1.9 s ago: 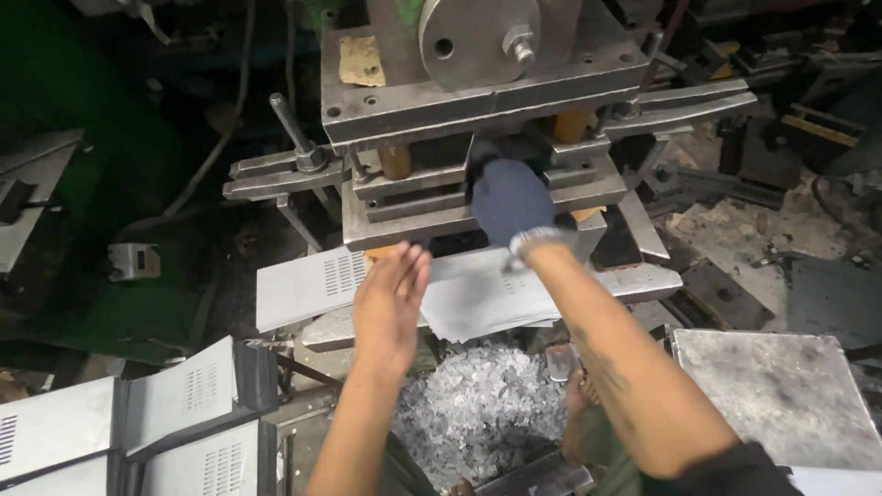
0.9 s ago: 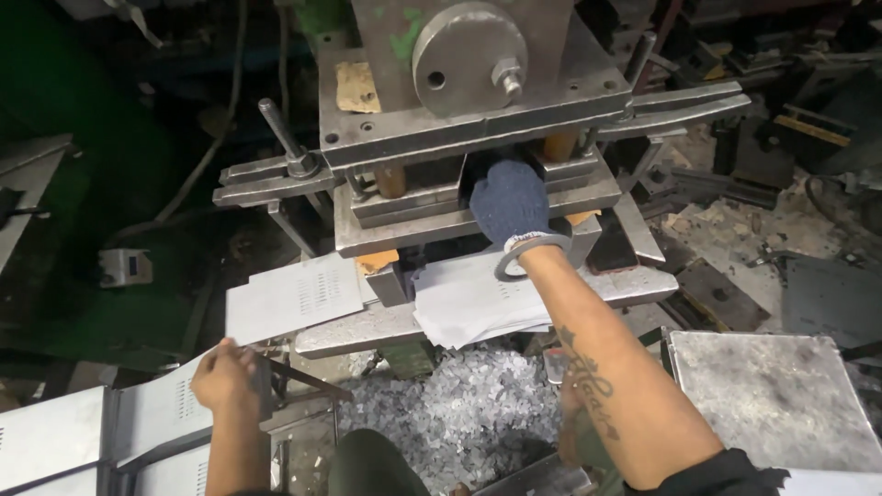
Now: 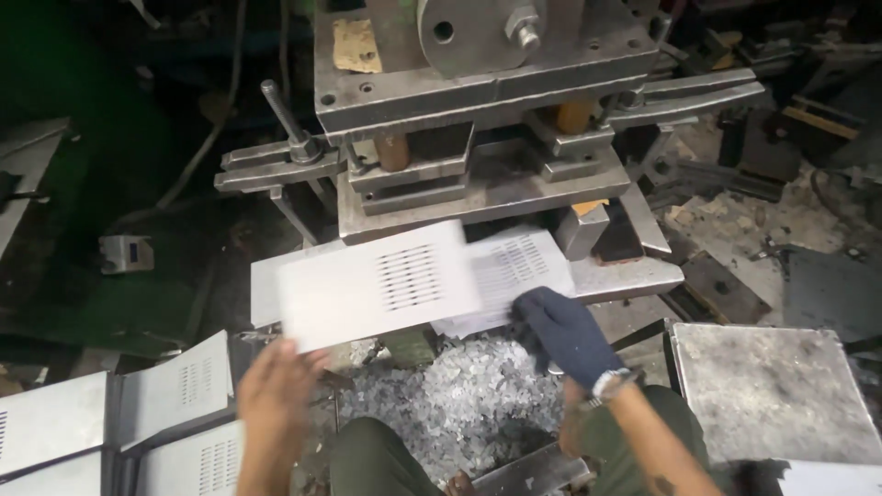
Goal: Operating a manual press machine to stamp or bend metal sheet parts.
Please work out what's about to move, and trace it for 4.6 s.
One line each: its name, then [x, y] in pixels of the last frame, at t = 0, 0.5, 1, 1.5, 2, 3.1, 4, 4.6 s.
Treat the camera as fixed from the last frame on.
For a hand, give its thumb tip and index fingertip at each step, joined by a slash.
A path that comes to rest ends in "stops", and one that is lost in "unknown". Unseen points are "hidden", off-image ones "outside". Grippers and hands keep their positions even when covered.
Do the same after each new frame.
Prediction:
slotted metal sheet: [507, 276] [492, 285] [492, 285] [492, 285] hidden hidden hidden hidden
slotted metal sheet: [378, 285] [498, 146] [496, 143] [493, 149] [490, 201] [490, 286] [490, 286] hidden
slotted metal sheet: [269, 287] [269, 287] [318, 276] [294, 293] [271, 354] [494, 147] [485, 152] [505, 271]
slotted metal sheet: hidden hidden hidden [302, 269] [302, 269] [302, 269] [304, 288] [283, 310]
left hand: [285, 345]/[303, 339] [383, 248]/[404, 242] [257, 302]/[242, 312] [230, 332]/[239, 334] [218, 416]/[228, 414] [309, 297]/[315, 288] [246, 328]/[255, 336] [215, 358]/[230, 359]
right hand: [524, 303]/[514, 313] [489, 176]/[494, 182] [496, 171]/[503, 176] [496, 167]/[498, 174] [515, 235]/[500, 233] [500, 162]/[505, 171] [500, 158]/[504, 164] [541, 303]/[523, 307]

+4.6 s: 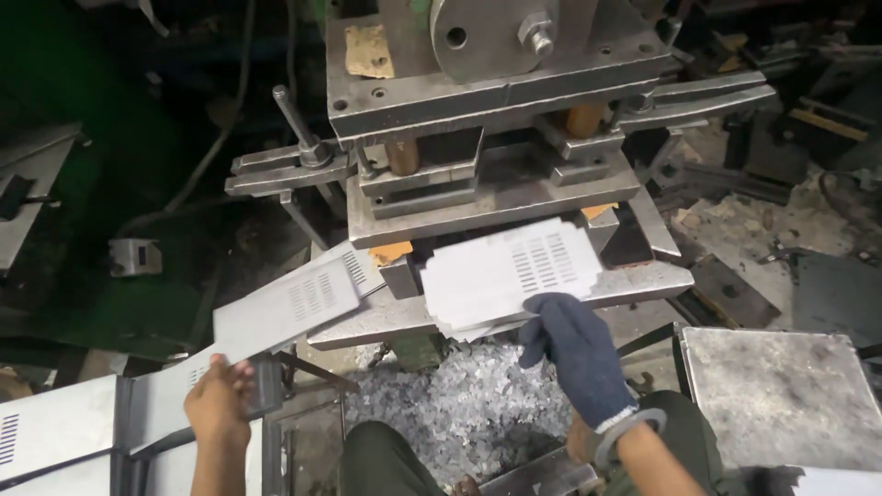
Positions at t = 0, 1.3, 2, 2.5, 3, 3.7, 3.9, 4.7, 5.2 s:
slotted metal sheet: [510, 273] [491, 286] [491, 286] [491, 286] hidden hidden hidden hidden hidden
slotted metal sheet: [287, 311] [499, 142] [520, 140] [497, 177] [501, 291] stops
slotted metal sheet: [339, 267] [339, 267] [312, 301] [284, 352] [470, 255] [503, 140] [501, 142] [503, 145] [490, 149]
slotted metal sheet: hidden hidden hidden [306, 292] [306, 292] [306, 292] [310, 291] [299, 299] [292, 311]
left hand: [218, 360]/[234, 360] [378, 299]/[401, 294] [256, 362]/[266, 362] [226, 413]/[239, 418] [365, 301]/[380, 298] [274, 352]/[289, 348] [244, 343]/[256, 353] [242, 346]/[256, 357] [252, 372]/[255, 373]
right hand: [546, 304]/[527, 309] [487, 165]/[496, 174] [496, 164]/[504, 172] [509, 184]/[503, 183] [526, 316]/[515, 316] [500, 170]/[507, 177] [496, 173]/[504, 180] [497, 172]/[504, 175] [510, 180]/[516, 175]

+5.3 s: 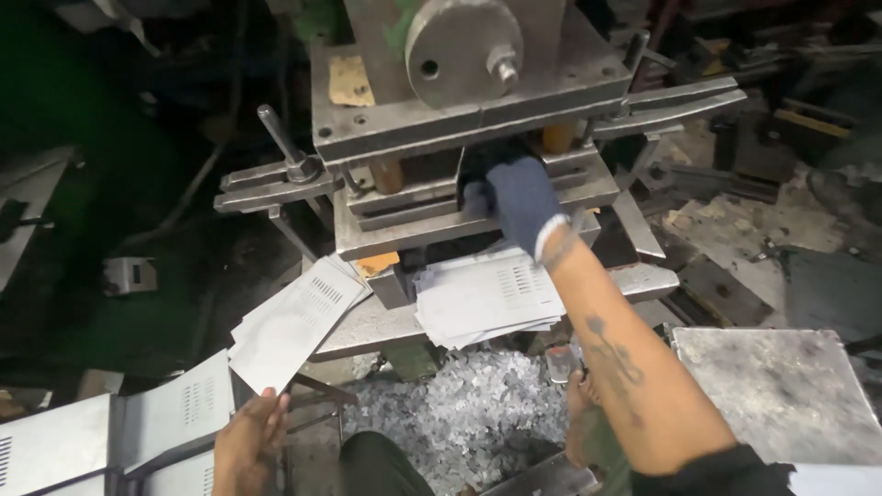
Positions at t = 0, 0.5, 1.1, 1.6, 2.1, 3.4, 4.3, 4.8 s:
slotted metal sheet: [482, 163] [502, 296] [489, 307] [489, 307] [489, 307] hidden hidden hidden
slotted metal sheet: [294, 325] [278, 344] [494, 169] [493, 169] [480, 181] [485, 308] stops
slotted metal sheet: hidden [299, 332] [299, 332] [299, 332] [298, 349] [496, 163] [485, 168] [463, 216]
slotted metal sheet: hidden hidden hidden hidden [295, 323] [295, 323] [298, 329] [271, 387]
left hand: [263, 400]/[267, 398] [202, 443]/[220, 443] [394, 260]/[421, 257] [291, 406]/[315, 403] [260, 416]/[268, 417] [371, 322]/[394, 318] [249, 385]/[266, 392] [219, 451]/[230, 448]
right hand: [496, 195]/[497, 197] [534, 326]/[520, 334] [482, 205]/[487, 206] [488, 191]/[497, 197] [494, 192]/[496, 198] [483, 193]/[491, 200] [488, 186]/[496, 194] [501, 226]/[490, 220]

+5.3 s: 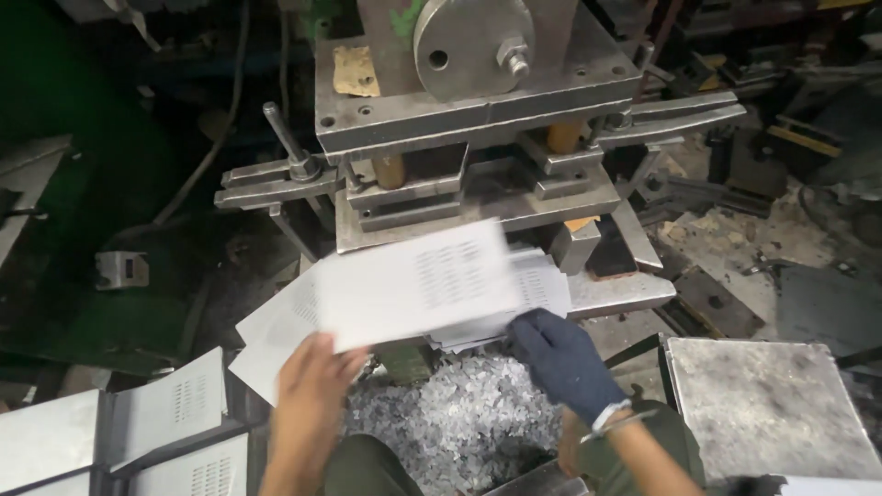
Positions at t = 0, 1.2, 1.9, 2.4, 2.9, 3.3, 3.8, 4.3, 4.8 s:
slotted metal sheet: [418, 284] [496, 157] [498, 214] [488, 299] [488, 299] [488, 299] [488, 299] [488, 299] hidden
slotted metal sheet: [276, 350] [300, 326] [278, 375] [480, 240] [498, 155] [498, 157] [490, 165] [498, 219] [489, 301]
slotted metal sheet: [273, 311] [273, 311] [273, 311] [273, 311] [273, 311] [308, 308] [294, 321] [257, 368] [478, 240]
left hand: [320, 338]/[344, 339] [268, 389]/[285, 383] [234, 447]/[238, 440] [390, 281]/[408, 283] [358, 329]/[374, 324] [250, 355]/[262, 362] [247, 376]/[262, 381] [206, 442]/[217, 437] [385, 282]/[403, 283]
right hand: [518, 327]/[510, 340] [488, 182]/[497, 192] [515, 252]/[499, 259] [507, 303]/[503, 302] [496, 182]/[502, 190] [496, 187]/[503, 194] [494, 182]/[500, 189] [521, 260]/[507, 265] [509, 297]/[509, 291]

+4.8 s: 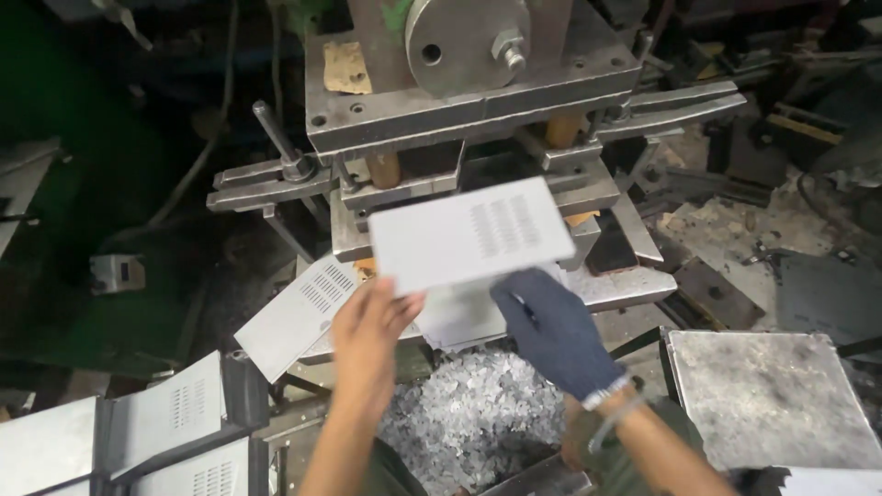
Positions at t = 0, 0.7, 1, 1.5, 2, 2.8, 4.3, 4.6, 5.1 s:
slotted metal sheet: [470, 236] [492, 153] [487, 153] [479, 164] [490, 266] [479, 292] hidden hidden hidden
slotted metal sheet: [295, 317] [295, 317] [305, 307] [288, 345] [368, 267] [486, 153] [490, 257] [479, 288] [479, 288]
slotted metal sheet: hidden hidden hidden [325, 279] [325, 279] [325, 279] hidden [437, 275] [484, 144]
left hand: [376, 282]/[395, 281] [302, 387]/[314, 383] [252, 364]/[274, 366] [242, 415]/[251, 412] unknown
right hand: [503, 293]/[502, 287] [488, 180]/[494, 185] [486, 183]/[491, 184] [482, 172]/[486, 179] [522, 299]/[505, 306] [478, 187]/[483, 190] [529, 282]/[507, 288] [521, 320]/[509, 312] [471, 175]/[476, 180]

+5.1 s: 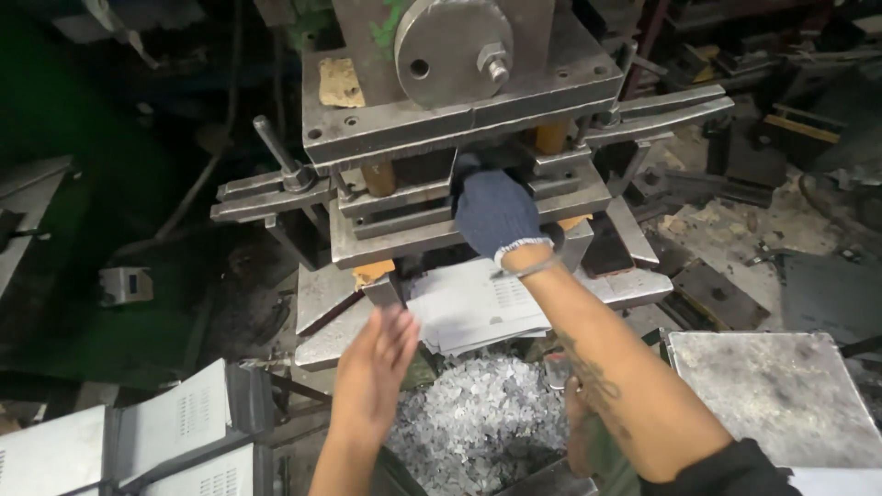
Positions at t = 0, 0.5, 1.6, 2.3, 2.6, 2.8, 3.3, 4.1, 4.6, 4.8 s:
slotted metal sheet: [480, 165] [487, 168] [501, 269] hidden hidden hidden hidden hidden hidden hidden
stack of notched metal sheets: [480, 307] [480, 307] [480, 307] [524, 299] [541, 308] [554, 318] [553, 369] [507, 238] [497, 254] [507, 242]
left hand: [369, 316]/[396, 312] [373, 432]/[378, 431] [389, 422]/[392, 419] [510, 261]/[485, 277] [509, 275]/[485, 285] [508, 297]/[483, 293] [523, 369]/[506, 350] [477, 284]/[447, 248] [479, 291]/[451, 251] [498, 299]/[458, 252]
right hand: [470, 194]/[475, 199] [486, 192]/[491, 194] [536, 298]/[514, 300] [555, 378]/[537, 380] [525, 333]/[507, 327] [527, 333]/[512, 319] [541, 401]/[535, 378] [513, 290]/[514, 257] [518, 304]/[521, 276] [502, 294]/[520, 249]

